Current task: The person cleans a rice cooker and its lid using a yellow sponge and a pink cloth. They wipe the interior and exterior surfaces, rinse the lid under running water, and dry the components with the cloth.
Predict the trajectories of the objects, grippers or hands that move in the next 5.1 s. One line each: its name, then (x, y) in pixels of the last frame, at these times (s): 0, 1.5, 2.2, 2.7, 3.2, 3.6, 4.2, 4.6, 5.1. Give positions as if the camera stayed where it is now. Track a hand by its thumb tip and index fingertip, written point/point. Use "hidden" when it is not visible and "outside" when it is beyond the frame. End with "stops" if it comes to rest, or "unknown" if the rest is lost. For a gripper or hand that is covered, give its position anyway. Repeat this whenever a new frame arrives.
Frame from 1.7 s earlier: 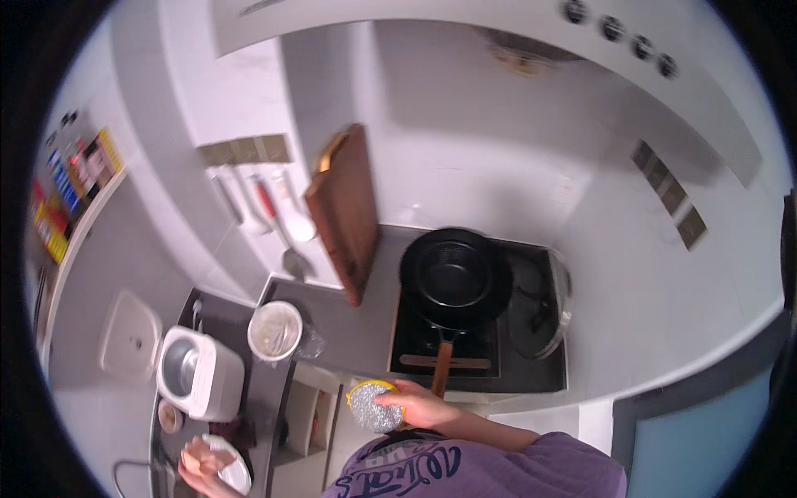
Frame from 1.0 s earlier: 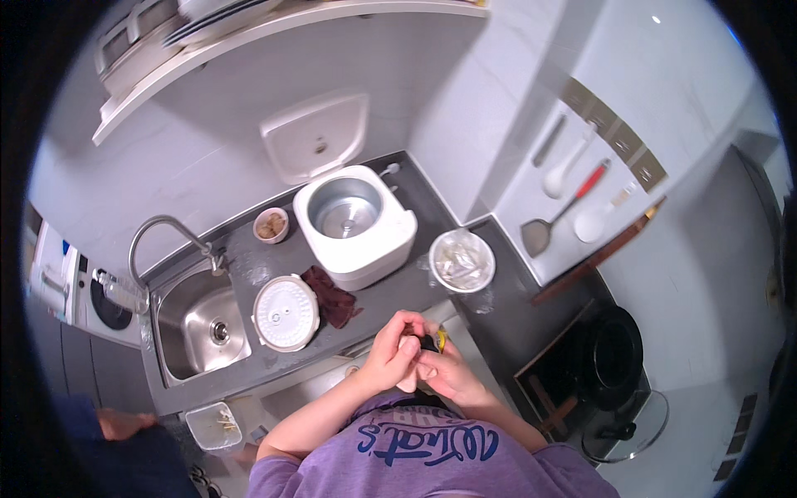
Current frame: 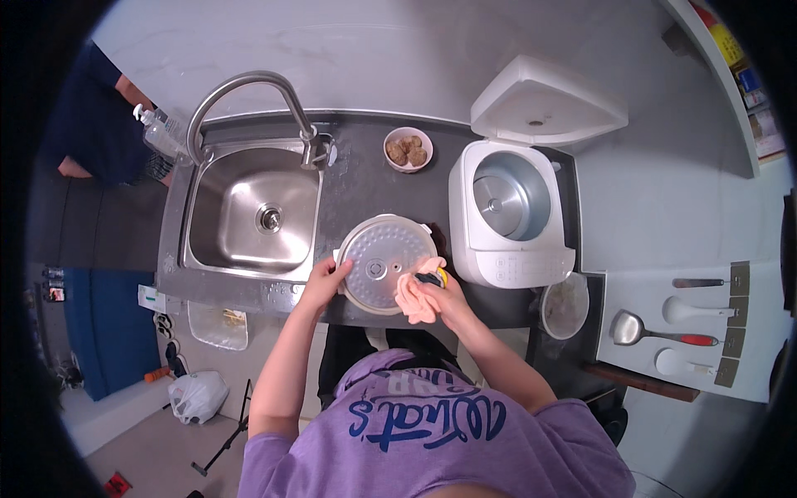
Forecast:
yellow and silver sponge: (441, 276) (518, 230) (541, 155) (494, 135) (527, 143) (500, 138) (498, 136) (561, 171) (457, 170)
pink cloth: (418, 294) hidden (406, 206) stops
round perforated metal inner lid: (386, 264) (340, 235) (374, 255) stops
left hand: (350, 260)/(352, 265) (290, 204)/(299, 206) (397, 133)/(384, 100) (527, 80)/(503, 64) (533, 87)/(510, 69) (538, 81)/(515, 59) (546, 80)/(521, 63) stops
right hand: (419, 285)/(420, 271) (535, 226)/(527, 212) (528, 159)/(538, 150) (498, 147)/(498, 133) (521, 156)/(520, 136) (501, 150)/(496, 134) (495, 143)/(496, 133) (567, 170)/(567, 169) (470, 178)/(463, 171)

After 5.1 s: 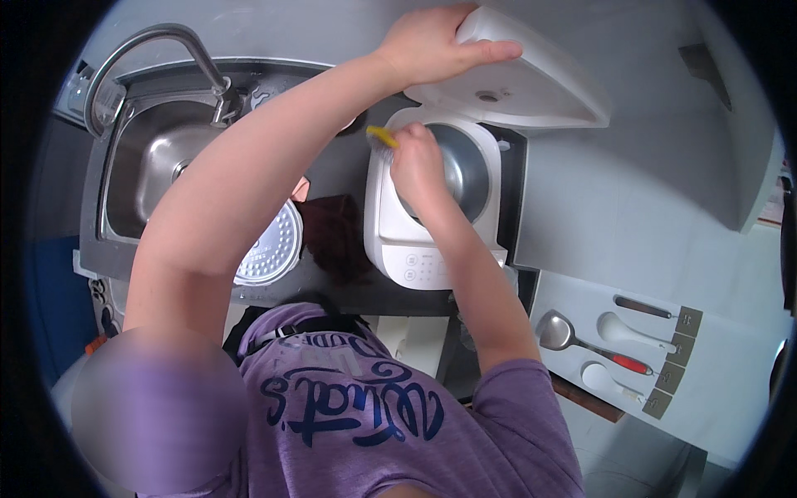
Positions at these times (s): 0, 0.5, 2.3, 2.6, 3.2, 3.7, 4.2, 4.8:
yellow and silver sponge: (381, 138) (521, 136) (448, 103) (471, 119) (522, 120) (434, 99) (494, 234) (286, 132)
left hand: (514, 49)/(484, 21) (504, 59)/(486, 32) (494, 71)/(471, 41) (494, 78)/(470, 45) (496, 79)/(471, 47) (494, 77)/(474, 47) (409, 156)/(376, 103) (230, 185)/(268, 179)
right hand: (396, 149)/(389, 139) (530, 145)/(532, 138) (464, 99)/(467, 98) (486, 108)/(487, 109) (535, 109)/(540, 106) (425, 104)/(432, 89) (506, 242)/(497, 234) (304, 160)/(296, 134)

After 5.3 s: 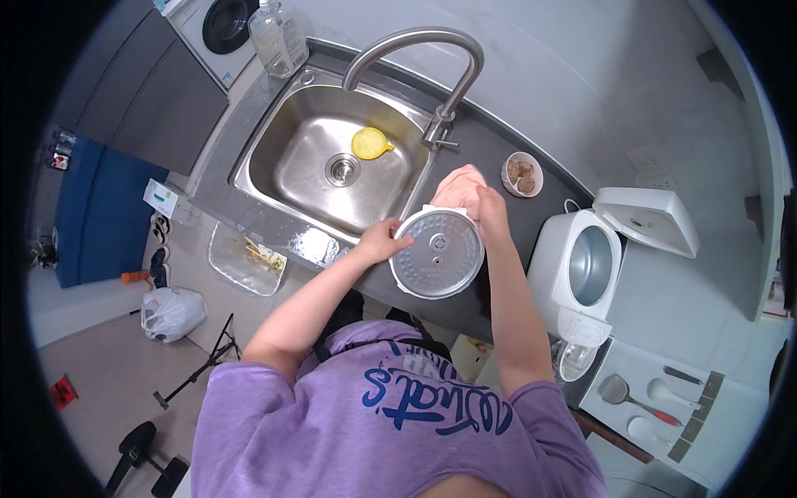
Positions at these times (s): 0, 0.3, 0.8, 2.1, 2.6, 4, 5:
pink cloth: (458, 189) (512, 220) (562, 318) (629, 217) (644, 245) (607, 235) (578, 299)
round perforated metal inner lid: (437, 253) (389, 201) (350, 178) hidden hidden (392, 177) (392, 177)
left hand: (411, 239)/(400, 226) (363, 189)/(363, 184) (351, 194)/(362, 183) (659, 204)/(647, 172) (663, 215)/(652, 181) (664, 228)/(654, 193) (655, 227)/(657, 187)
right hand: (474, 186)/(468, 187) (560, 221)/(533, 197) (596, 323)/(585, 298) (595, 203)/(610, 191) (621, 234)/(627, 224) (589, 231)/(593, 222) (603, 313)/(592, 307)

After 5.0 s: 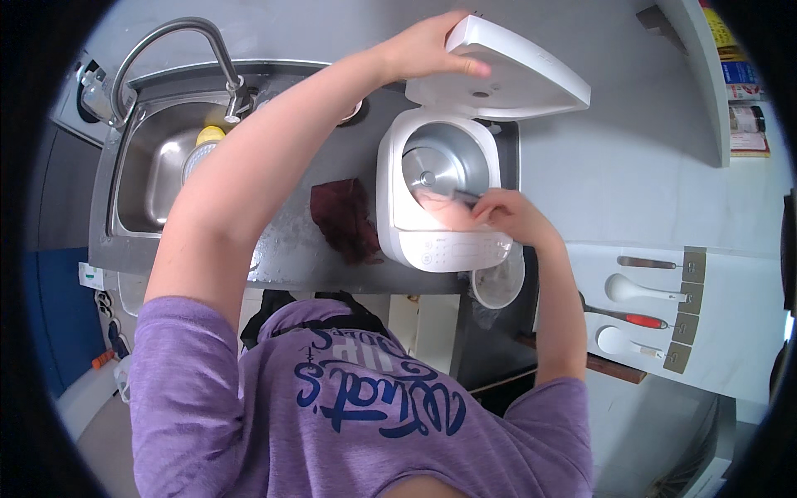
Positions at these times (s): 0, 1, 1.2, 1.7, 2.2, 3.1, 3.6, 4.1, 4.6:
pink cloth: (451, 209) (523, 229) (467, 179) (427, 164) (379, 159) (440, 143) (400, 195) (350, 214) (434, 125)
left hand: (487, 71)/(481, 30) (439, 255)/(450, 228) (440, 278)/(462, 230) (430, 278)/(461, 232) (436, 277)/(463, 229) (451, 279)/(461, 230) (447, 281)/(459, 236) (451, 285)/(460, 248) (453, 278)/(475, 234)
right hand: (492, 214)/(474, 212) (572, 223)/(564, 206) (473, 176)/(476, 158) (406, 197)/(400, 195) (380, 139)/(367, 135) (446, 151)/(444, 134) (403, 201)/(390, 183) (376, 196)/(363, 185) (426, 144)/(416, 117)

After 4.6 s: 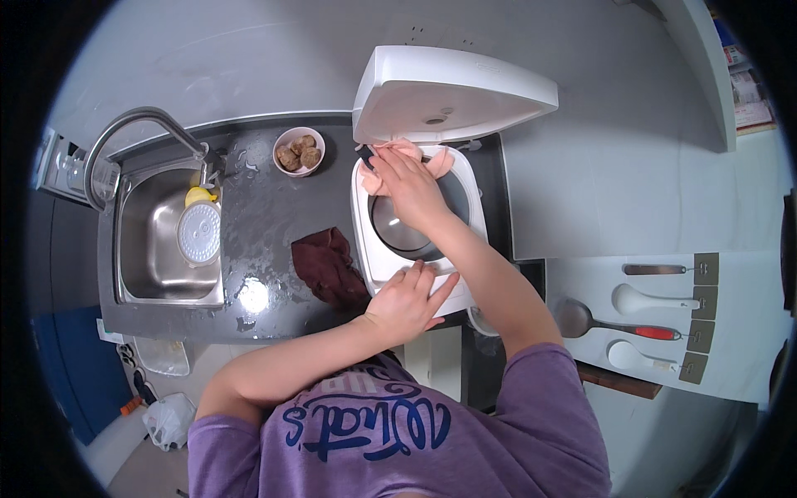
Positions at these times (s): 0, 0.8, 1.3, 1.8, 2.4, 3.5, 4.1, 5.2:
pink cloth: (398, 162) (451, 226) (408, 242) (355, 187) (432, 267) (211, 247) (406, 268) (416, 269)
dark red rag: (327, 266) (327, 266) (327, 266) (327, 266) (327, 266) (327, 266) (324, 247) (286, 268)
left hand: (440, 320)/(456, 274) (435, 318)/(454, 275) (435, 336)/(442, 306) (331, 228)/(311, 184) (431, 306)/(430, 281) (209, 224)/(217, 225) (356, 283)/(354, 253) (315, 297)/(305, 271)
right hand: (394, 183)/(377, 158) (461, 227)/(470, 217) (418, 260)/(426, 248) (318, 208)/(322, 195) (465, 282)/(466, 264) (437, 296)/(443, 279) (422, 293)/(423, 268) (425, 289)/(434, 267)

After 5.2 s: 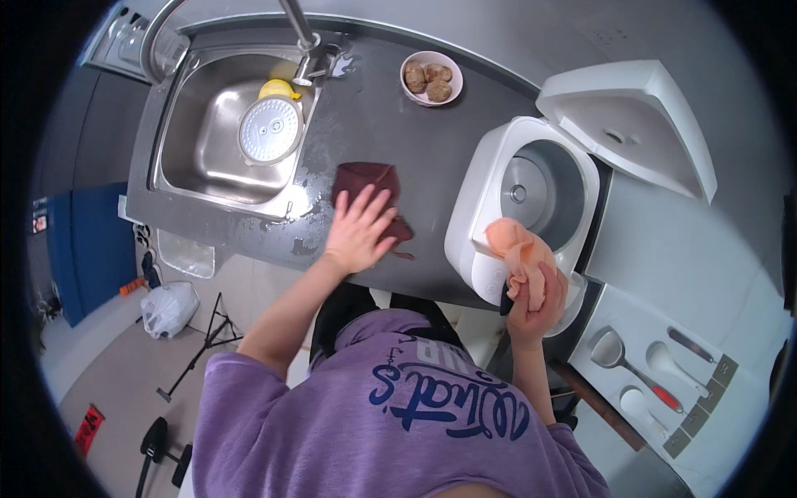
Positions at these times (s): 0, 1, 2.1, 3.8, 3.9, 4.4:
pink cloth: (523, 259) (527, 259) hidden (527, 232) (564, 230) (542, 133)
dark red rag: (370, 199) (315, 214) (314, 204) stops
white rice cooker: (527, 208) (519, 213) (542, 215) (554, 221) (551, 224) (548, 223)
left hand: (390, 239)/(388, 207) (325, 247)/(334, 219) (459, 142)/(476, 156) (530, 291)/(520, 266) stops
right hand: (524, 281)/(542, 264) (536, 285)/(552, 263) (540, 286)/(558, 259) (535, 236)/(522, 233) (574, 221)/(569, 219) (540, 146)/(539, 130)

